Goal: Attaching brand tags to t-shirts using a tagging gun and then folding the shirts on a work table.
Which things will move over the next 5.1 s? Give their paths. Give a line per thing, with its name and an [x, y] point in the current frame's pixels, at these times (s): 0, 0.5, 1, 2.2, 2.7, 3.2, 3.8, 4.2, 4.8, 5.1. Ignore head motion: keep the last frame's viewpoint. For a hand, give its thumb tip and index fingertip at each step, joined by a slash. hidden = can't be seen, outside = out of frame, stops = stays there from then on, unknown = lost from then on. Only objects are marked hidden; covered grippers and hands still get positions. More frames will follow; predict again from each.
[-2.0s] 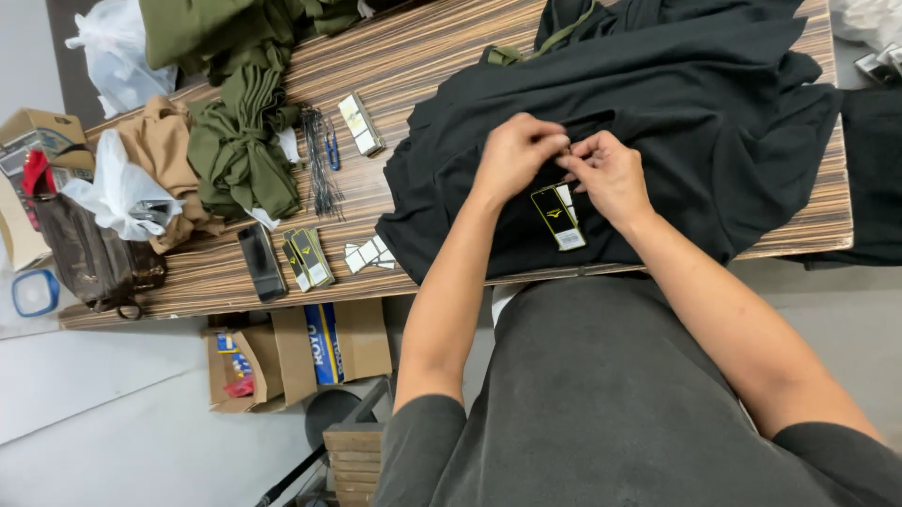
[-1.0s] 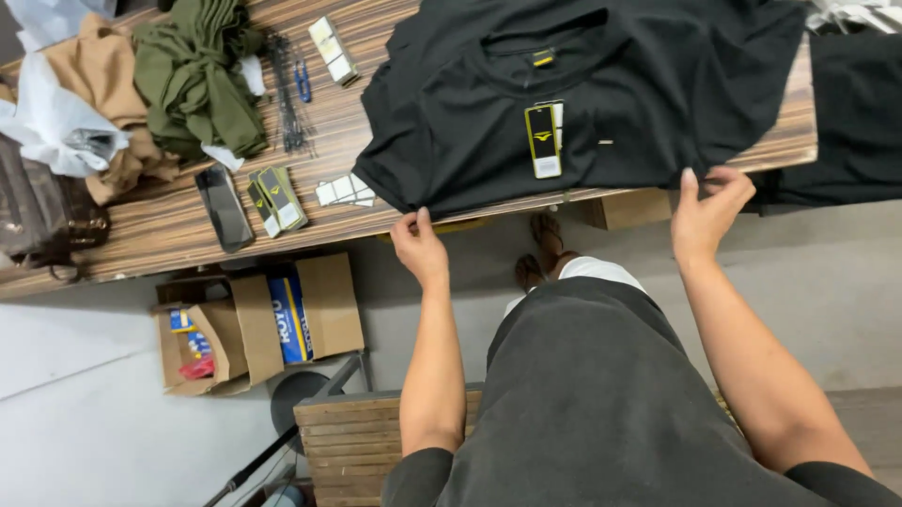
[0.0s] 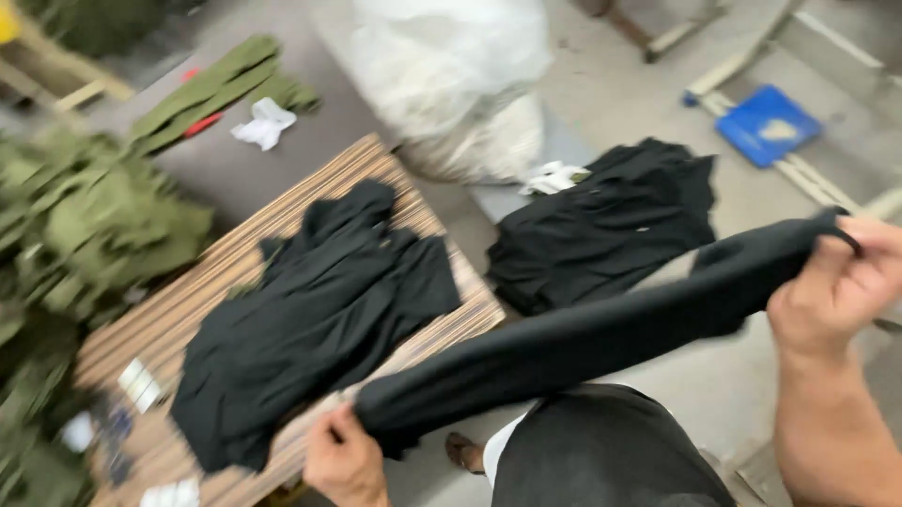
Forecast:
black t-shirt: [599, 335] [685, 358] [699, 377] [699, 321] [681, 214] [643, 218] [631, 234] [624, 246] [637, 249] [624, 232]
left hand: [343, 409]/[342, 421] [516, 385]/[482, 411] [518, 396]/[512, 384] [476, 355]/[476, 362] [489, 217]/[463, 215] [564, 293]/[535, 282] [559, 334]/[549, 332] [566, 296]/[559, 292] [546, 269]/[545, 271] [523, 254]/[513, 254]
right hand: [835, 238]/[843, 237] [862, 285]/[890, 293] [852, 327]/[892, 300] unknown

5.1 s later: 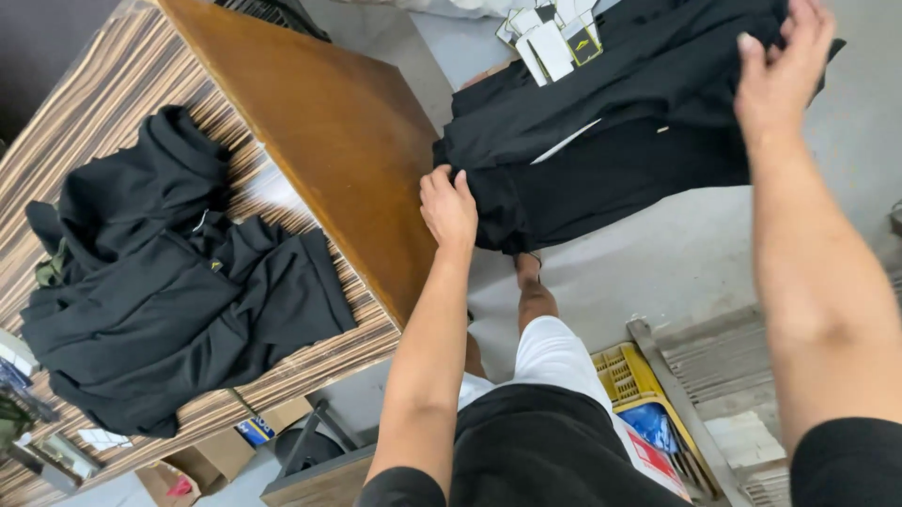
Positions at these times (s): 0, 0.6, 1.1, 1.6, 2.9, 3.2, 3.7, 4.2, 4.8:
black t-shirt: [620, 141] [613, 139] [597, 145] [619, 140] outside stops
black t-shirt: [176, 303] [176, 303] [176, 303] [176, 303] [138, 333] [160, 374] [266, 375] [253, 380] [215, 428]
left hand: [460, 174]/[447, 168] [504, 198]/[473, 214] [460, 185]/[442, 184] [466, 206]/[443, 200] [75, 373]/outside [52, 431]/[28, 427] [184, 479]/[196, 461] [181, 448]/[141, 431] outside/[85, 497]
right hand: [747, 41]/outside [693, 58]/[706, 70] [711, 59]/[705, 62] [500, 254]/[507, 231] [129, 331]/[81, 329] [275, 414]/[231, 411] [351, 395]/[324, 376] [279, 409]/[297, 346] [295, 403]/[297, 369]

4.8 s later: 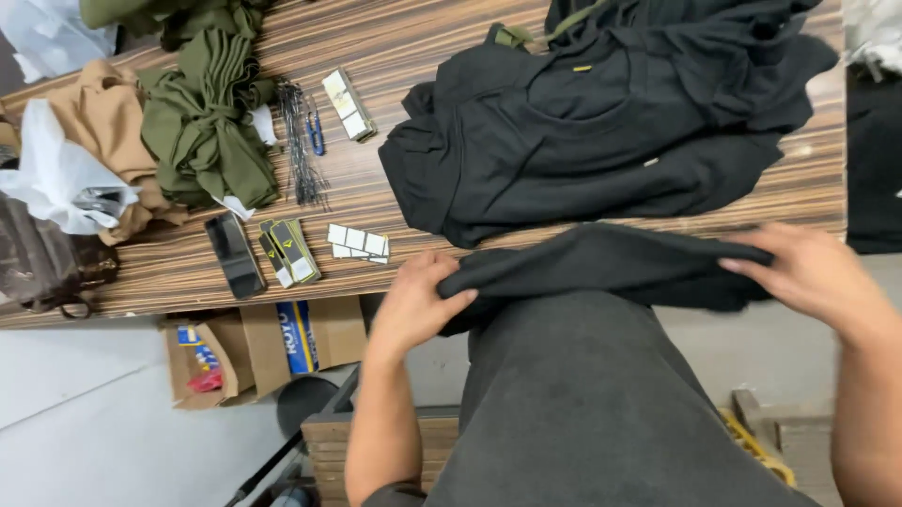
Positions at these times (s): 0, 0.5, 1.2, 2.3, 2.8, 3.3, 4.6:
black t-shirt: [599, 268] [638, 135] [621, 153] [632, 200] [599, 148] [597, 157] [596, 165]
left hand: [471, 293]/[460, 277] [430, 236]/[416, 227] [494, 197]/[492, 190] [436, 278]/[431, 266] [477, 200]/[437, 182] [526, 201]/[481, 161] [462, 256]/[449, 251]
right hand: [729, 267]/[728, 238] outside [723, 182]/[704, 173] [847, 95]/[888, 46] [752, 94]/[787, 90] [707, 94]/[728, 71] [579, 138]/[598, 93]

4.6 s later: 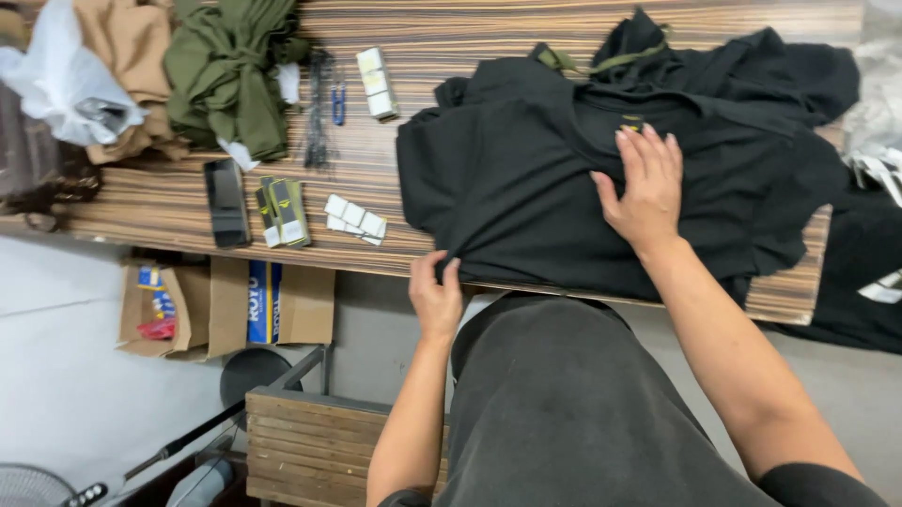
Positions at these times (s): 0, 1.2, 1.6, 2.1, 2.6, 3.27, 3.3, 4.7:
white label tag: [355, 215] [346, 207] [362, 212] [426, 216] [464, 233] [464, 227] [464, 228] [434, 242]
left hand: [455, 257]/[444, 250] [385, 233]/[378, 224] [382, 242]/[381, 234] [381, 253]/[379, 241] [322, 141]/[313, 144] [265, 130]/[271, 134] [265, 131]/[271, 135] [265, 209]/[272, 215]
right hand: [592, 171]/[619, 133] [473, 239]/[468, 232] [403, 249]/[396, 239] [432, 208]/[424, 201] [463, 220]/[459, 212] [471, 207]/[461, 207] [469, 207]/[461, 207] [442, 219]/[433, 215]

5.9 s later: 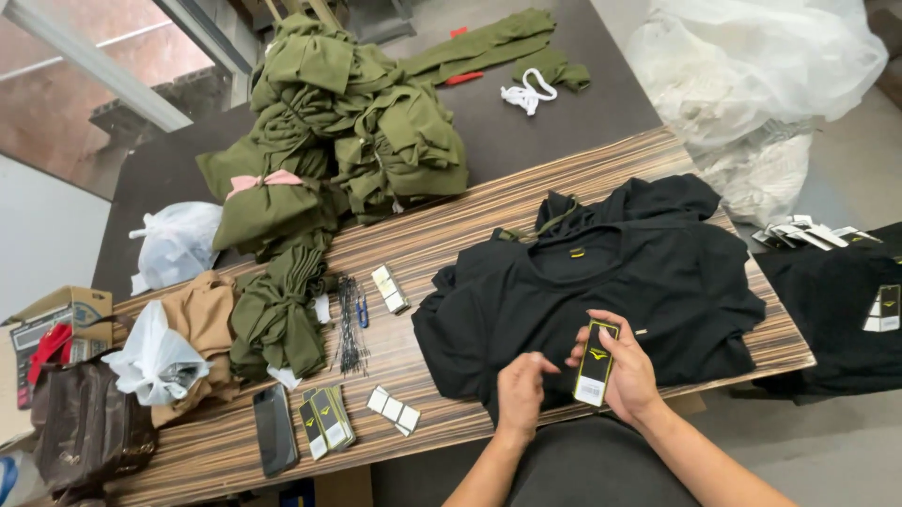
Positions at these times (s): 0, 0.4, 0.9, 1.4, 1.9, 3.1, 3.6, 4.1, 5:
black and yellow brand tag: [596, 362] [628, 375] [653, 351] [649, 329] [649, 324] [634, 334] [634, 338] [633, 330] [642, 340]
thin black tag string: hidden [532, 357] [618, 340] [618, 328] [619, 332] hidden [599, 348] [614, 308] [620, 306]
left hand: [539, 355]/[555, 368] [551, 339]/[576, 353] [611, 340]/[620, 339] [619, 328]/[621, 335] [624, 334]/[622, 332] [612, 322]/[611, 330] [615, 325]/[613, 332] [622, 320]/[619, 315] [619, 319]/[620, 321]
right hand: [598, 333]/[590, 318] [609, 353]/[594, 337] [619, 351]/[615, 329] [619, 329]/[614, 310] [619, 323]/[616, 304] [619, 333]/[604, 324] [616, 335]/[603, 332] [617, 323]/[596, 308] [624, 306]/[598, 313]

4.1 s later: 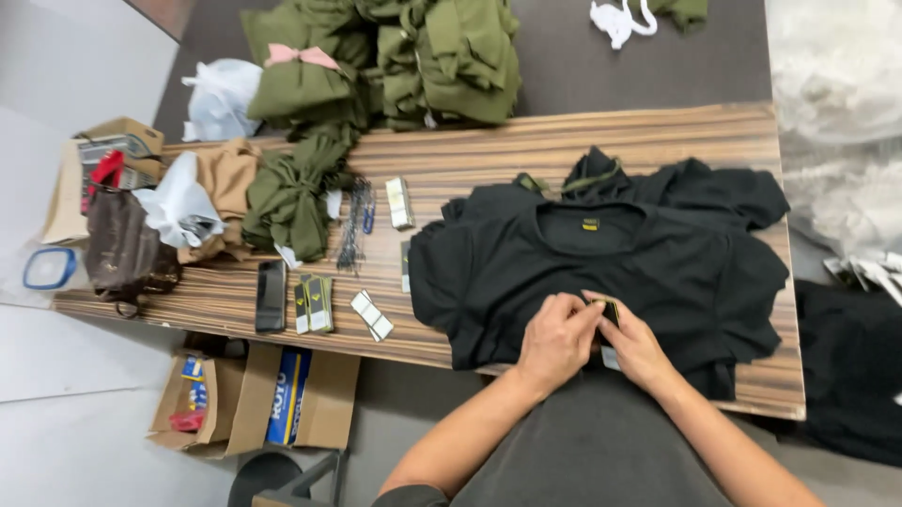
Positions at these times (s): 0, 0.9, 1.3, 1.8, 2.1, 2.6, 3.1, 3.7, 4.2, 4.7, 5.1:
black and yellow brand tag: [607, 330] [610, 341] [612, 343] [617, 341] [625, 337] [626, 341] [597, 311] [594, 288] [580, 298] [586, 295] [599, 305]
thin black tag string: [595, 301] [604, 301] [597, 311] [613, 298] [627, 295] [604, 311] [579, 261] [584, 227] [583, 237] [590, 246] [595, 244]
left hand: [597, 317]/[598, 310] [595, 314]/[595, 316] [592, 311]/[593, 312] [605, 341]/[614, 333] [601, 338]/[598, 320] [562, 323]/[560, 320] [564, 265]/[557, 262] [563, 229]/[563, 222] [568, 242]/[571, 236] [576, 257]/[578, 253] [580, 256]/[580, 251]
right hand: [598, 315]/[585, 293] [610, 302]/[583, 300] [609, 299]/[589, 298] [620, 295]/[606, 297] [632, 292]/[617, 292] [639, 297]/[623, 299] [598, 264]/[594, 260] [604, 227]/[607, 224] [597, 236]/[599, 230] [605, 227]/[605, 227] [618, 230]/[614, 231]

